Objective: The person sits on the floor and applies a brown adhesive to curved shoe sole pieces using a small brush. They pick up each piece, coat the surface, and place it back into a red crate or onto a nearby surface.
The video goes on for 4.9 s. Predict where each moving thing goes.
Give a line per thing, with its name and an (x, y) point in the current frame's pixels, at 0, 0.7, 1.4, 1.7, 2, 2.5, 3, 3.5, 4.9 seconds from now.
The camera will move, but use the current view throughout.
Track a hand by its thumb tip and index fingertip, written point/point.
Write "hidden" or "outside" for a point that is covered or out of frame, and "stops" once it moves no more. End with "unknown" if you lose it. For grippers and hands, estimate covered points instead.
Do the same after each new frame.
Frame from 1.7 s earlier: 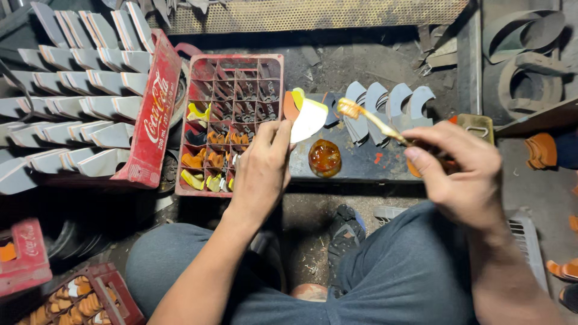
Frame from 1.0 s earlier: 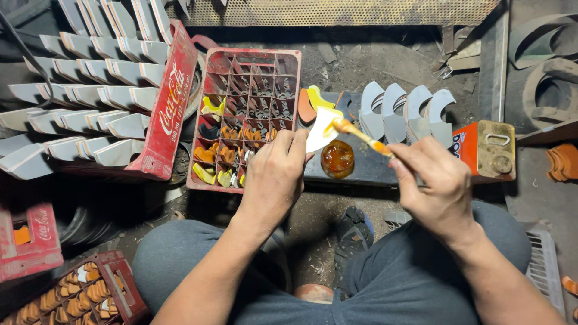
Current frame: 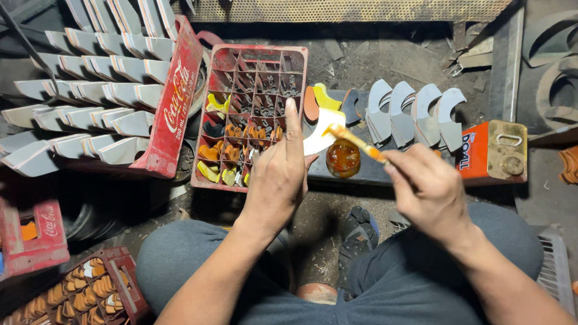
glue-coated toothbrush: (363, 146) (372, 139) (378, 135) (372, 139) (362, 151) (380, 128) (356, 153) (381, 131) (383, 133)
yellow curved sole piece: (325, 131) (327, 134) (332, 136) (332, 138) (332, 137) (336, 138) (326, 132) stops
left hand: (315, 153)/(287, 101) (312, 156)/(290, 104) (315, 157)/(294, 104) (316, 160)/(298, 106) (315, 160)/(297, 106) (317, 160)/(302, 108) (310, 155)/(287, 102) stops
right hand: (391, 167)/(388, 153) (398, 163)/(394, 151) (399, 160)/(397, 151) (396, 161)/(395, 153) (389, 168)/(389, 160) (399, 157)/(398, 150) (388, 168)/(387, 161) (398, 159)/(398, 153) (402, 159)/(402, 152)

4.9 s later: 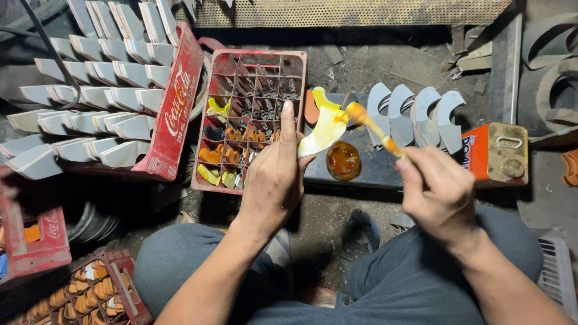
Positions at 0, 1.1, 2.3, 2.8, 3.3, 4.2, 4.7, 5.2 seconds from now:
glue-coated toothbrush: (381, 135) (383, 150) (373, 154) (355, 172) (475, 130) (352, 168) (374, 148) (353, 162)
yellow curved sole piece: (325, 132) (330, 140) (331, 144) (334, 144) (338, 146) (333, 141) stops
left hand: (310, 155)/(283, 103) (314, 163)/(291, 108) (312, 165)/(295, 113) (306, 166)/(295, 115) (320, 167)/(300, 126) (312, 158)/(327, 163) stops
right hand: (400, 162)/(400, 155) (397, 179)/(395, 165) (389, 180)/(387, 168) (379, 192)/(377, 182) (474, 157)/(479, 144) (381, 186)/(377, 178) (387, 175)/(387, 167) (379, 181)/(377, 173)

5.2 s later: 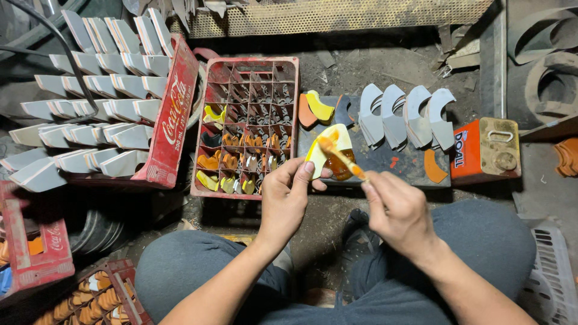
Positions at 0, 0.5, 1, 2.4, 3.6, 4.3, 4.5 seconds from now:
glue-coated toothbrush: (348, 162) (358, 151) (354, 155) (361, 145) (425, 110) (355, 129) (363, 125)
yellow curved sole piece: (325, 146) (316, 143) (311, 139) (321, 138) (327, 132) (324, 124) (324, 125)
left hand: (311, 163)/(323, 163) (304, 160)/(317, 162) (299, 156)/(313, 157) (308, 157)/(321, 159) (313, 151)/(324, 153) (319, 154)/(335, 152) (318, 151)/(331, 145)
right hand: (373, 180)/(371, 172) (375, 178)/(374, 170) (376, 179)/(374, 170) (377, 169)/(376, 160) (430, 136)/(434, 125) (333, 156)/(328, 155) (334, 153)/(332, 152)

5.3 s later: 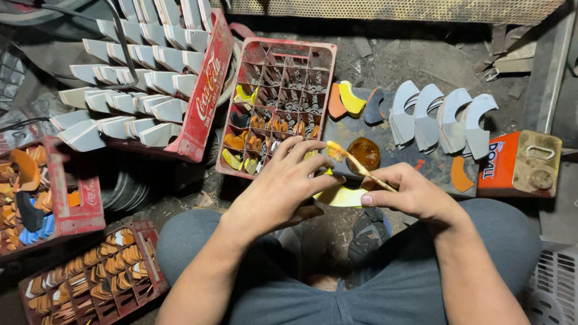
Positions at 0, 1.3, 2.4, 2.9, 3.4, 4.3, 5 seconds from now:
glue-coated toothbrush: (361, 168) (340, 159) (347, 157) (359, 145) (356, 148) (363, 145) (386, 129)
yellow curved sole piece: (342, 195) (315, 142) (321, 148) (324, 148) (324, 150) (326, 131) (330, 135)
left hand: (316, 215)/(341, 179) (305, 166)/(302, 142) (310, 171)/(309, 146) (310, 173)/(311, 148) (309, 171)/(311, 148) (308, 141)/(335, 151) (308, 150)/(335, 160)
right hand: (366, 200)/(360, 197) (356, 175)/(357, 167) (368, 169)/(369, 168) (374, 163)/(375, 164) (370, 166)/(369, 164) (380, 166)/(379, 158) (394, 155)/(392, 151)

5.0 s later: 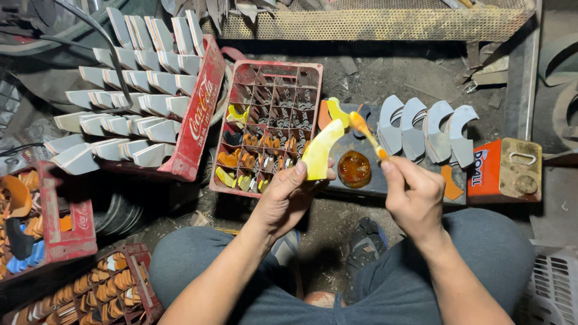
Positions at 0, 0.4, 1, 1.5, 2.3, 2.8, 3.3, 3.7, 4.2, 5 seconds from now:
glue-coated toothbrush: (374, 142) (368, 154) (376, 141) (359, 163) (361, 157) (381, 138) (357, 163) (354, 165) (388, 133) (369, 162)
yellow curved sole piece: (320, 149) (319, 148) (324, 154) (325, 152) (325, 155) (329, 154) (325, 152) (321, 150) (320, 149) (334, 153)
left hand: (299, 165)/(326, 173) (300, 163)/(328, 170) (305, 169)/(331, 177) (306, 168)/(333, 177) (308, 172)/(332, 178) (311, 172)/(334, 180) (309, 168)/(333, 176) (303, 163)/(331, 170) (309, 169)/(331, 167) (339, 184)/(344, 162)
right hand: (383, 166)/(381, 163) (379, 169)/(378, 165) (385, 164)/(385, 161) (380, 172)/(378, 167) (381, 171)/(380, 168) (393, 160)/(394, 159) (375, 174)/(374, 169) (374, 175)/(373, 172) (395, 155)/(392, 157) (343, 191)/(344, 169)

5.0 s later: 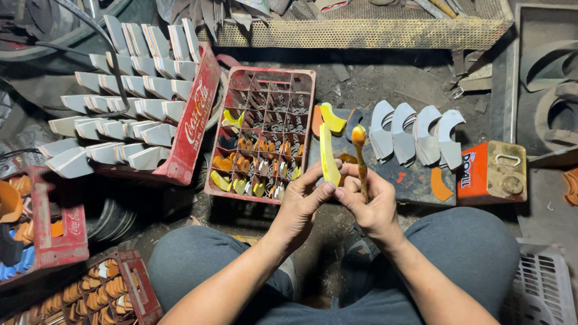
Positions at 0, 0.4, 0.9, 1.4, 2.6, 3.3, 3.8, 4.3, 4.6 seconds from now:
glue-coated toothbrush: (361, 164) (379, 164) (411, 124) (401, 134) (462, 143) (458, 144) (484, 140) (492, 138) (481, 131)
yellow curved sole piece: (328, 156) (333, 158) (304, 134) (340, 152) (406, 175) (401, 180) (421, 174) (423, 174) (413, 176)
yellow curved sole piece: hidden (339, 157) (310, 181) (310, 181) (308, 216) (307, 216) (330, 217) (332, 222) (337, 225)
left hand: (333, 186)/(337, 164) (327, 180)/(341, 167) (312, 154)/(318, 142) (340, 184)/(333, 157) (327, 228)/(305, 210) (322, 224)/(301, 210) (320, 222)/(341, 224) (313, 236)/(341, 235) (323, 239)/(345, 236)
right hand: (337, 192)/(338, 171) (349, 188)/(348, 171) (391, 154)/(377, 142) (381, 168)/(370, 152) (414, 168)/(412, 161) (408, 176)/(409, 168) (432, 167)/(427, 161) (437, 166)/(433, 161) (432, 167)/(422, 164)

